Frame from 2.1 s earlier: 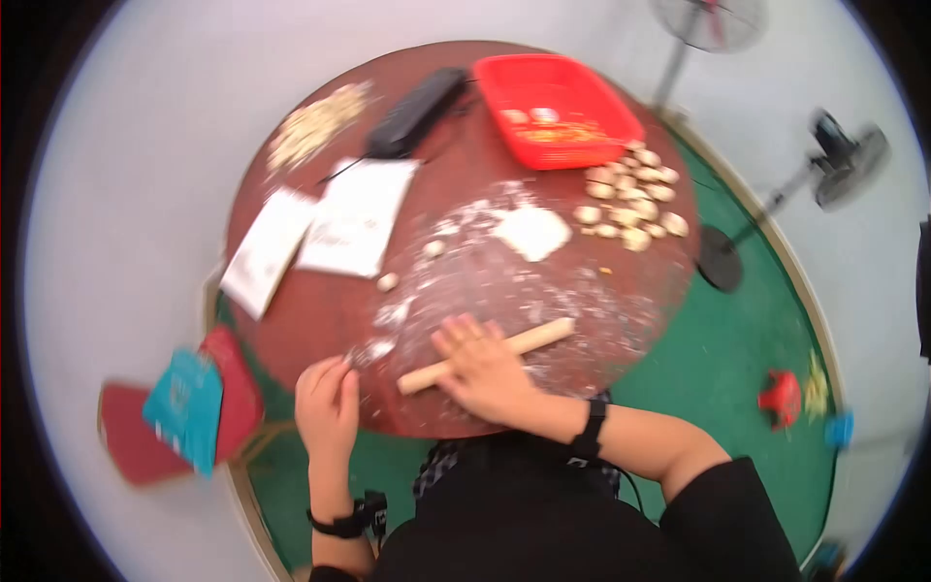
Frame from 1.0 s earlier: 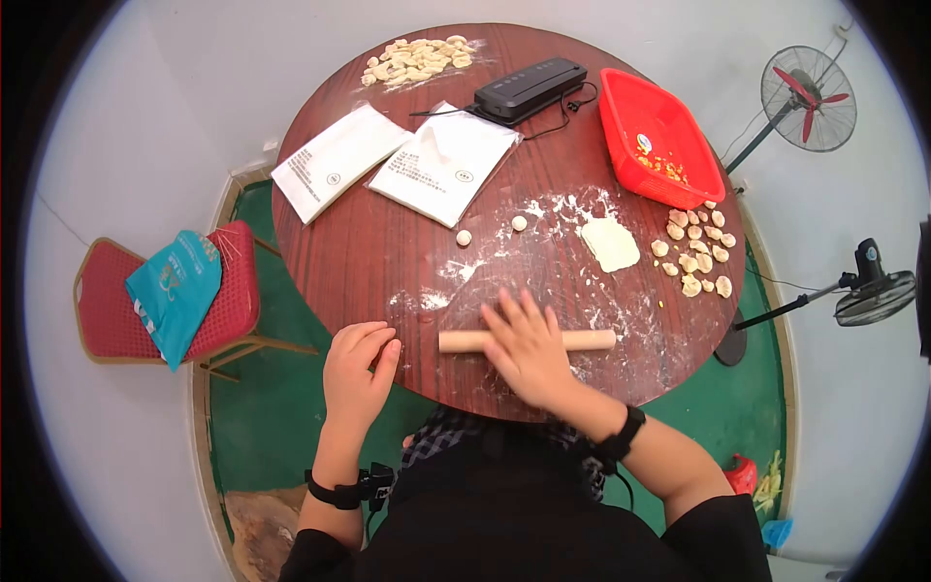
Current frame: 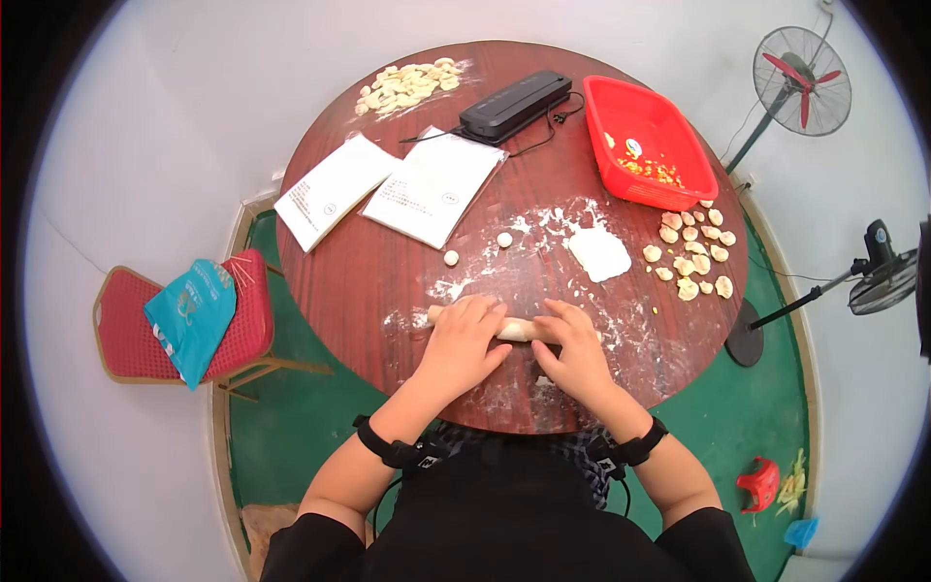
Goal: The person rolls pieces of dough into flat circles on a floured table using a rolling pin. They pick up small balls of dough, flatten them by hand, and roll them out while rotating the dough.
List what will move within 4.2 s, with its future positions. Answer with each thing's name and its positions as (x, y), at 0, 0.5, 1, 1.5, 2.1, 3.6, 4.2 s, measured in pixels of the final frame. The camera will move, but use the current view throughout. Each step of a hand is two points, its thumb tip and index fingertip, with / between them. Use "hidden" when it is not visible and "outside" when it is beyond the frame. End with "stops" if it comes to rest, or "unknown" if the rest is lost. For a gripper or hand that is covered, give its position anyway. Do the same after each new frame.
wooden rolling pin: (514, 329) (513, 334) (513, 333) (514, 331) (563, 282) (578, 329) (568, 336)
flattened dough piece: (515, 329) (522, 334) (520, 334) (511, 344) (513, 335) (538, 322) hidden
left hand: (502, 347)/(503, 311) (507, 379)/(515, 345) (511, 374)/(516, 336) (514, 392)/(521, 368) (514, 367)/(512, 343) (553, 377)/(553, 339) (550, 379)/(548, 342)
right hand: (536, 347)/(539, 323) (538, 343)/(539, 327) (533, 347)/(537, 325) (536, 347)/(537, 325) (566, 299)/(561, 301) (548, 302)/(551, 281) (542, 316)/(540, 299)

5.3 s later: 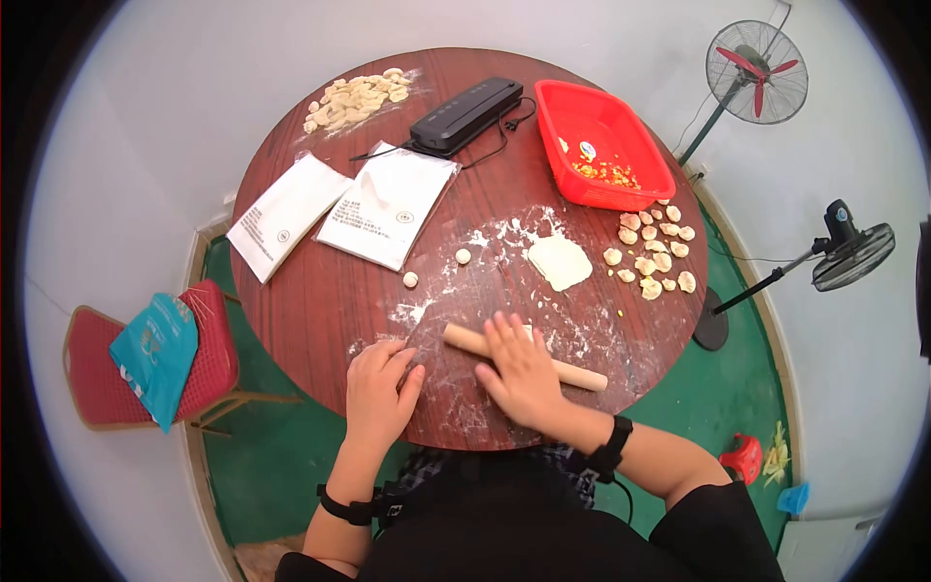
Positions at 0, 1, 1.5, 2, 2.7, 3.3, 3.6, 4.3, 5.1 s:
wooden rolling pin: (525, 358) (528, 368) (645, 306) (654, 310) (657, 309) (549, 340) (545, 337) (539, 335) (540, 319)
flattened dough piece: (527, 336) (535, 339) (539, 340) (497, 346) (510, 314) (506, 328) (501, 332) (500, 327) (498, 321)
left hand: (420, 371)/(411, 353) (436, 337)/(410, 302) (545, 372)/(537, 330) (505, 351)/(495, 333) (516, 334)/(515, 319) (521, 389)/(511, 348) (520, 388)/(508, 347) (521, 387)/(509, 347) (524, 377)/(512, 337)
right hand: (482, 360)/(495, 314) (493, 375)/(502, 354) (631, 300)/(640, 289) (651, 300)/(656, 290) (653, 299)/(658, 292) (520, 342)/(521, 311) (504, 300)/(513, 269) (492, 302)/(505, 265) (500, 289)/(512, 255)

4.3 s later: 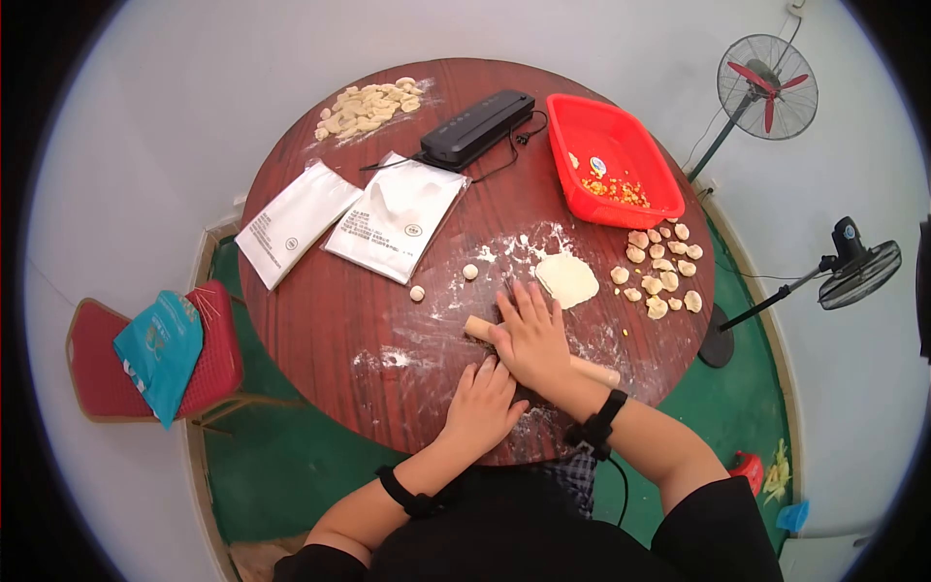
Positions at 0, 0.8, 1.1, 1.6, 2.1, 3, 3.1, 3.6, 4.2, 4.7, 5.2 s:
wooden rolling pin: (543, 352) (545, 336) (546, 332) (596, 306) (596, 312) (551, 341) (545, 353) (548, 341) (546, 343) (547, 335) (538, 353)
left hand: (523, 404)/(513, 363) (526, 393)/(515, 354) (523, 381)/(514, 352) (507, 328)/(495, 316) (525, 339)/(528, 324) (519, 396)/(509, 358) (517, 396)/(507, 358) (511, 401)/(501, 364) (508, 404)/(502, 365) stops
right hand: (496, 319)/(511, 281) (506, 305)/(518, 271) (505, 323)/(517, 309) (574, 291)/(588, 279) (573, 300)/(587, 287) (511, 295)/(527, 267) (502, 307)/(518, 276) (502, 299)/(523, 270) (497, 310)/(523, 272) (510, 298)/(537, 258) (489, 332)/(506, 285)

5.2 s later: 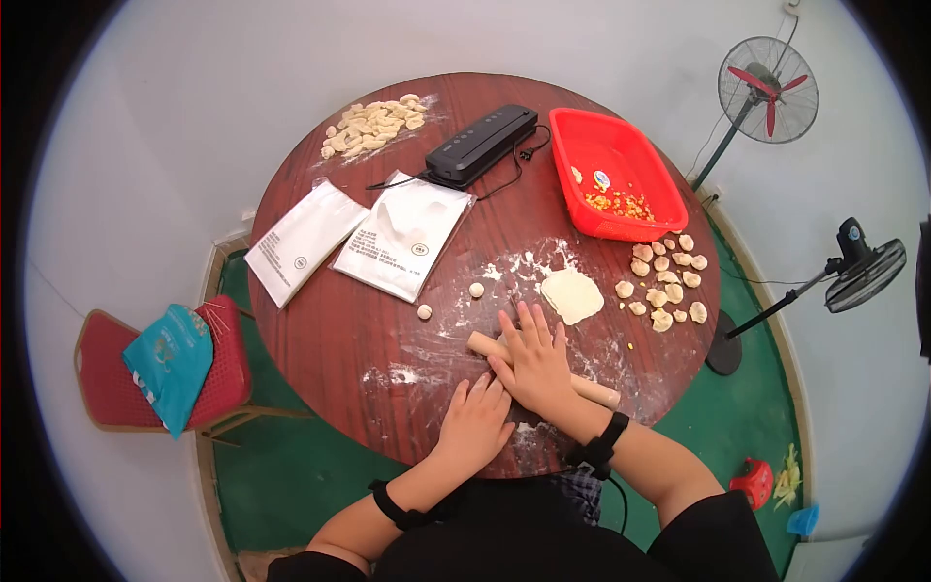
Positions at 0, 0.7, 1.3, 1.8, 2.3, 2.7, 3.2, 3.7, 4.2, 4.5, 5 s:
wooden rolling pin: (544, 370) (544, 363) (535, 385) (615, 324) (646, 347) (643, 343) (571, 347) (548, 373) (553, 357) (549, 360) (552, 353)
flattened dough piece: (499, 361) (505, 364) (518, 345) (515, 355) (514, 356) (531, 336) (510, 354) stops
left hand: (510, 424)/(508, 384) (504, 428)/(502, 387) (470, 404)/(462, 379) (503, 351)/(486, 333) (508, 335)/(501, 329) (530, 353)/(527, 342) (517, 404)/(515, 365) (524, 415)/(513, 377) (519, 417)/(511, 379) (517, 417)/(509, 381) (512, 420)/(506, 387)
right hand: (496, 349)/(512, 303) (504, 332)/(516, 299) (484, 391)/(491, 349) (596, 313)/(603, 301) (648, 331)/(649, 320) (642, 327)/(644, 313) (545, 341)/(550, 316) (503, 364)/(504, 335) (496, 334)/(502, 298) (498, 331)/(507, 294) (509, 323)/(521, 284)

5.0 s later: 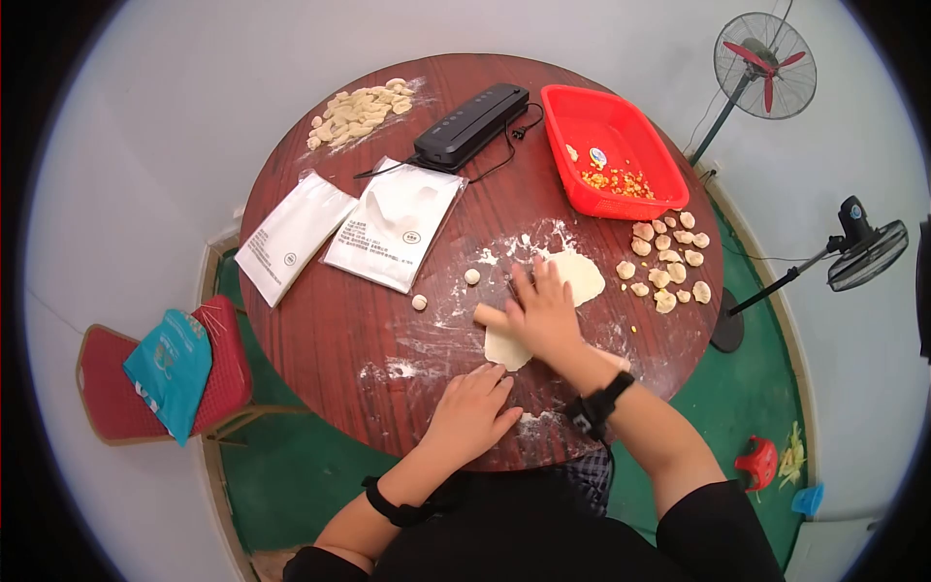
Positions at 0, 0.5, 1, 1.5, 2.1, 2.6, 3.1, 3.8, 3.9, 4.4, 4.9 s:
wooden rolling pin: (553, 339) (541, 365) (543, 345) (540, 346) (537, 356) (536, 366) (650, 351) (652, 352) (650, 349) (575, 370) (567, 380)
flattened dough piece: (506, 346) (497, 351) (504, 349) (505, 347) (502, 345) (505, 338) (503, 343) (536, 343) (525, 352) (515, 356) (518, 359)
left hand: (514, 411)/(507, 378) (440, 382)/(428, 356) (433, 380)/(421, 357) (431, 368)/(419, 345) (431, 367)/(419, 345) (443, 369)/(435, 351) (495, 335)/(482, 319) (534, 368)/(542, 358) (526, 400)/(535, 382) (526, 412)/(520, 370) (525, 412)/(520, 373)
right hand: (508, 310)/(519, 269) (491, 339)/(496, 299) (501, 315)/(513, 275) (508, 302)/(524, 264) (487, 337)/(496, 290) (493, 365)/(502, 343) (636, 346)/(649, 330) (635, 350)/(645, 336) (635, 344)/(643, 327) (539, 368)/(537, 332) (531, 375)/(529, 340)

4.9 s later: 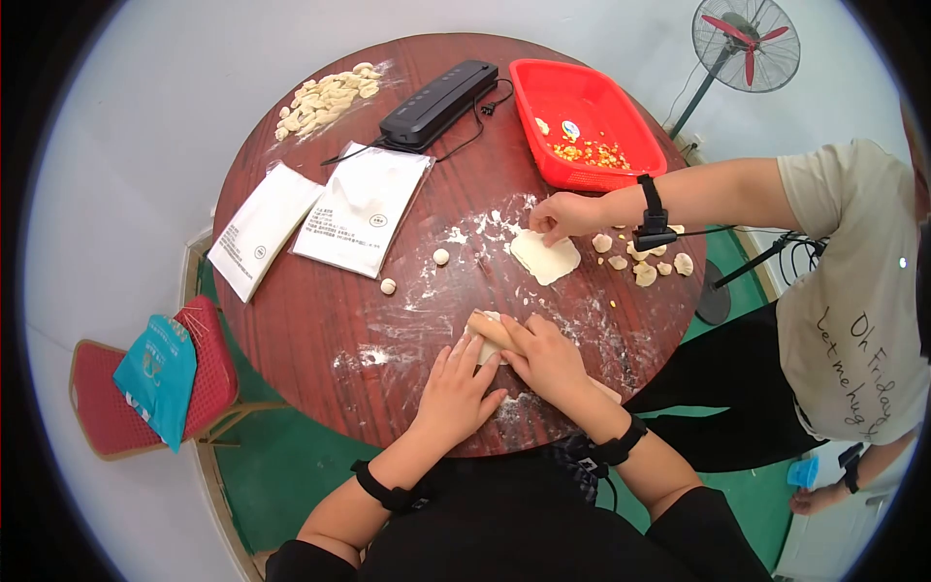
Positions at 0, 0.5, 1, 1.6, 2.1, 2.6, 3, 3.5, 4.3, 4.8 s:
wooden rolling pin: (544, 359) (560, 339) (541, 338) (530, 356) (532, 333) (521, 360) (535, 343) (530, 346) (574, 357) (572, 368)
flattened dough piece: (492, 339) (491, 338) (487, 339) (480, 346) (485, 345) (478, 352) (515, 326) (498, 312) (533, 320) (531, 335)
left hand: (503, 394)/(494, 354) (496, 400)/(491, 359) (491, 399)/(479, 356) (489, 401)/(477, 360) (463, 404)/(452, 371) (392, 386)/(364, 349) (461, 382)/(443, 342) (484, 327)/(483, 323) (513, 307)/(513, 306) (507, 311)/(510, 310)
right hand: (507, 355)/(503, 319) (527, 340)/(529, 303) (483, 310)/(499, 274) (473, 330)/(480, 291) (482, 307)/(490, 267) (479, 366)/(478, 337) (500, 344)/(501, 316) (499, 324)/(489, 304) (545, 326)/(536, 300) (547, 310)/(535, 296)

